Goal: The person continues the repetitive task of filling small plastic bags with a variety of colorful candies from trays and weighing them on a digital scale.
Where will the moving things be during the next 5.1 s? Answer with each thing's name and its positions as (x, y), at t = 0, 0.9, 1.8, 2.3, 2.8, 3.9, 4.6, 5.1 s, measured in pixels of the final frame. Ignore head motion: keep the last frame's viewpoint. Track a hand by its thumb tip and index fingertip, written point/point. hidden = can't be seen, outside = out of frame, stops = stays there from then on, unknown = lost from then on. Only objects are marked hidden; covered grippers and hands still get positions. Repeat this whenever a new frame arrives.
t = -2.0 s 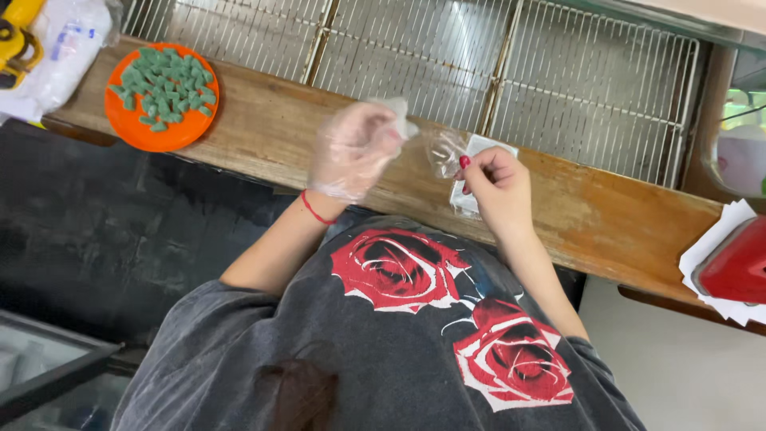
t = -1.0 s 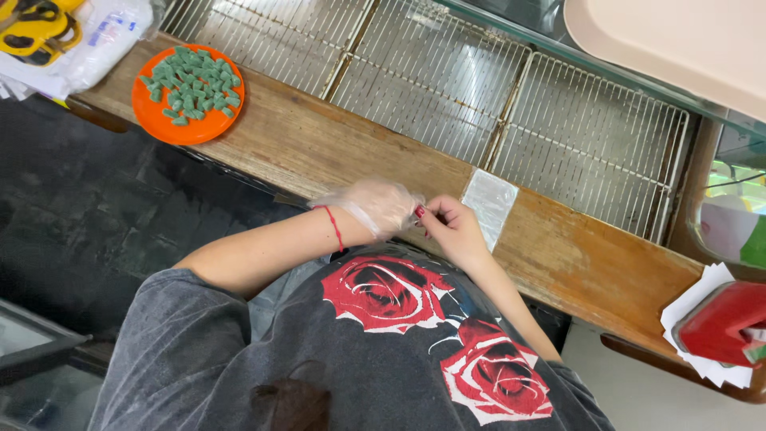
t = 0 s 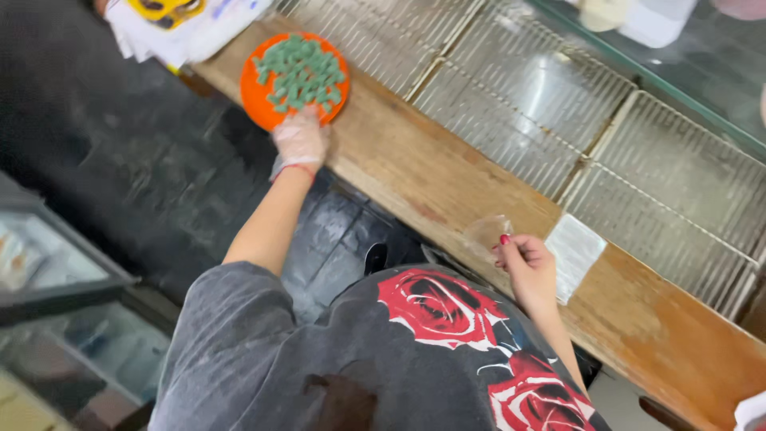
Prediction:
orange plate of green candies: (294, 81) (409, 158) (427, 167) stops
small clear plastic bag: (487, 235) (528, 256) (523, 254) (526, 243) (518, 240) (503, 233) (473, 197) (462, 194)
left hand: (333, 132)/(317, 117) (442, 204)/(432, 208) (516, 286)/(513, 278) (517, 275)/(523, 258) (500, 232)/(509, 219) (446, 203)/(461, 176) (441, 201)/(452, 188) (442, 198)/(448, 193)
right hand: (506, 245)/(502, 252) (545, 264)/(537, 272) (534, 258)/(528, 266) (509, 265)/(509, 272) (535, 266)/(530, 272) (514, 246)/(510, 254) (484, 213)/(480, 219) (472, 210)/(468, 216)

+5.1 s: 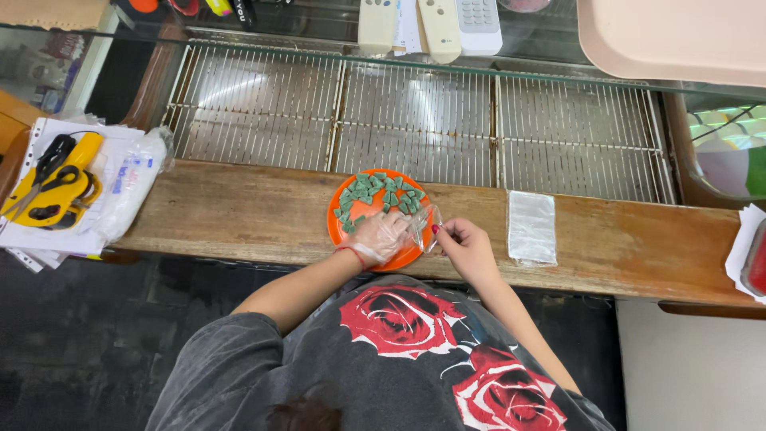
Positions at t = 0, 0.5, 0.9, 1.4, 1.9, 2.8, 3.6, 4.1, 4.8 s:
small clear plastic bag: (424, 229) (423, 222) (420, 217) (410, 214) (386, 223) (370, 220) stops
handful of green candies: (385, 231) (370, 196) (367, 210) (380, 233) (362, 237) (354, 213) stops
left hand: (408, 240)/(410, 232) (394, 203)/(387, 199) (364, 190)/(385, 189) (412, 217)/(413, 211) (386, 229)/(389, 226) (381, 209)/(374, 221) (374, 217)/(373, 219) (390, 218)/(383, 216) (398, 194)/(389, 186)
right hand: (440, 238)/(440, 244) (439, 235)/(439, 240) (437, 223)/(437, 228) (418, 216)/(417, 220) (383, 240)/(382, 247) (370, 210)/(367, 221) (377, 206)/(374, 216) (377, 209)/(373, 217) (383, 206)/(382, 215)

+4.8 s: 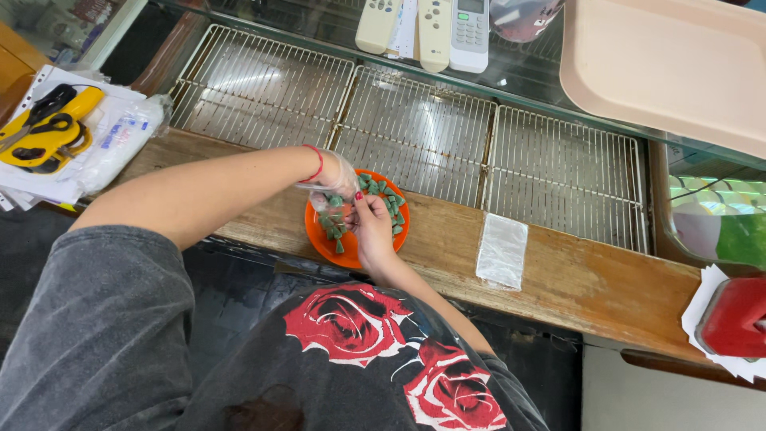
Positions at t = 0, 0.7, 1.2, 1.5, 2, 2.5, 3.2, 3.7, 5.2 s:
small clear plastic bag: (347, 214) (356, 207) (359, 210) (358, 209) (353, 215) (353, 219) (358, 214) (365, 207) (366, 209)
handful of green candies: (335, 204) (347, 190) (347, 190) (345, 177) (349, 202) (345, 202) (347, 200) (361, 212) (364, 219)
left hand: (377, 193)/(371, 185) (379, 205)/(377, 207) (361, 204)/(366, 208) (359, 189)/(372, 189) (372, 210)/(374, 210) (364, 221)/(372, 216) (376, 227)/(376, 220) (371, 192)/(376, 191) (361, 222)/(358, 219)
right hand: (361, 201)/(358, 210) (367, 196)/(371, 203) (373, 201)/(377, 209) (373, 203)/(376, 209) (367, 204)/(365, 210) (367, 209)/(366, 214) (374, 202)/(371, 209) (380, 195)/(382, 198) (386, 200)/(390, 205)

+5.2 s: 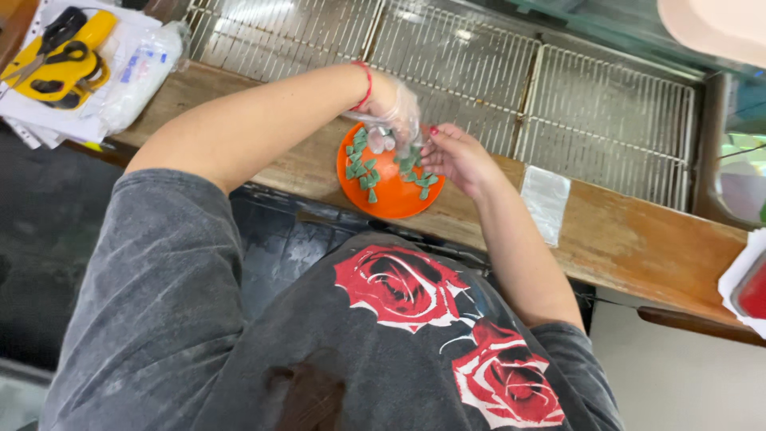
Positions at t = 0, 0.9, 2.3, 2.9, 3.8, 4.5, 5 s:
small clear plastic bag: (412, 151) (407, 148) (416, 159) (438, 144) (542, 204) outside outside
handful of green candies: (408, 162) (403, 156) (413, 167) (416, 151) (520, 215) outside outside
left hand: (409, 165)/(404, 161) (404, 155)/(403, 154) (433, 154)/(420, 167) (461, 142)/(427, 143) (537, 178)/(558, 180) (575, 214)/(574, 208) (616, 228)/(618, 218)
right hand: (431, 142)/(435, 147) (428, 135)/(425, 143) (438, 141)/(441, 150) (494, 122)/(479, 125) (582, 224)/(585, 224) unknown

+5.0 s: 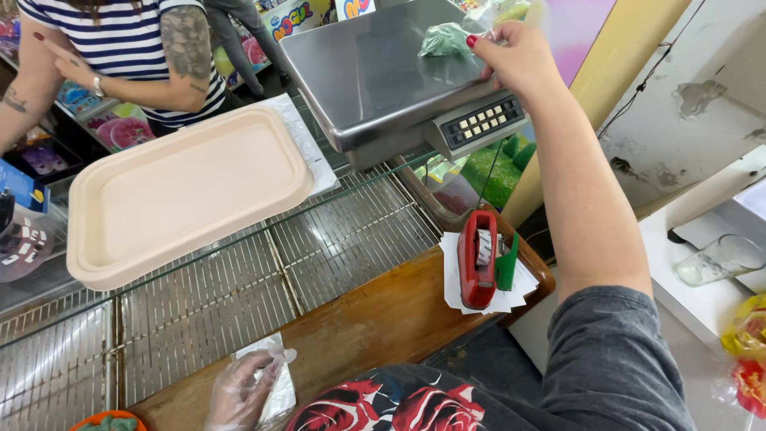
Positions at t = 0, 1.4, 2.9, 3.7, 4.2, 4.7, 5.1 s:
small clear plastic bag: (452, 38) (462, 233) (410, 288) stops
handful of green candies: (443, 41) (458, 233) (388, 303) stops
small clear plastic bag: hidden hidden (268, 373) (262, 381) (211, 414) outside outside
left hand: (278, 374)/(281, 360) (279, 395)/(279, 388) outside outside outside outside outside
right hand: (477, 42)/(490, 54) (465, 234)/(457, 233) (286, 430)/(283, 419) (277, 417)/(282, 409) (243, 427)/outside outside outside

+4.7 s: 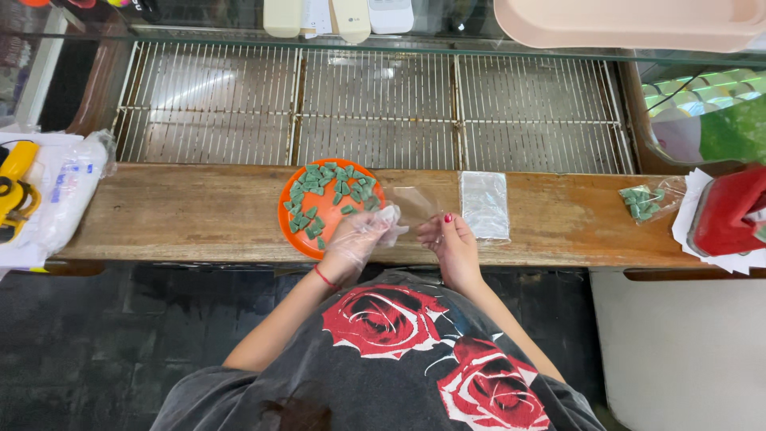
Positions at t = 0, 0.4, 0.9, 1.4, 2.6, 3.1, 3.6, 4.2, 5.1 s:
small clear plastic bag: (413, 212) (411, 222) (408, 204) (407, 212) (407, 194) (410, 173) (419, 179) (407, 226) (383, 250)
left hand: (402, 227)/(402, 230) (383, 210)/(386, 211) (376, 185)/(380, 186) (409, 206)/(395, 185) (377, 213)/(375, 212) (349, 174)/(360, 173) (361, 169)/(362, 181) (406, 227)/(399, 220) (388, 232)/(391, 225)
right hand: (448, 222)/(437, 224) (448, 211)/(440, 209) (441, 214)/(440, 212) (431, 213)/(425, 207) (442, 181)/(435, 183) (453, 179)/(441, 190) (465, 186)/(458, 188) (404, 254)/(405, 207) (403, 232)/(398, 220)

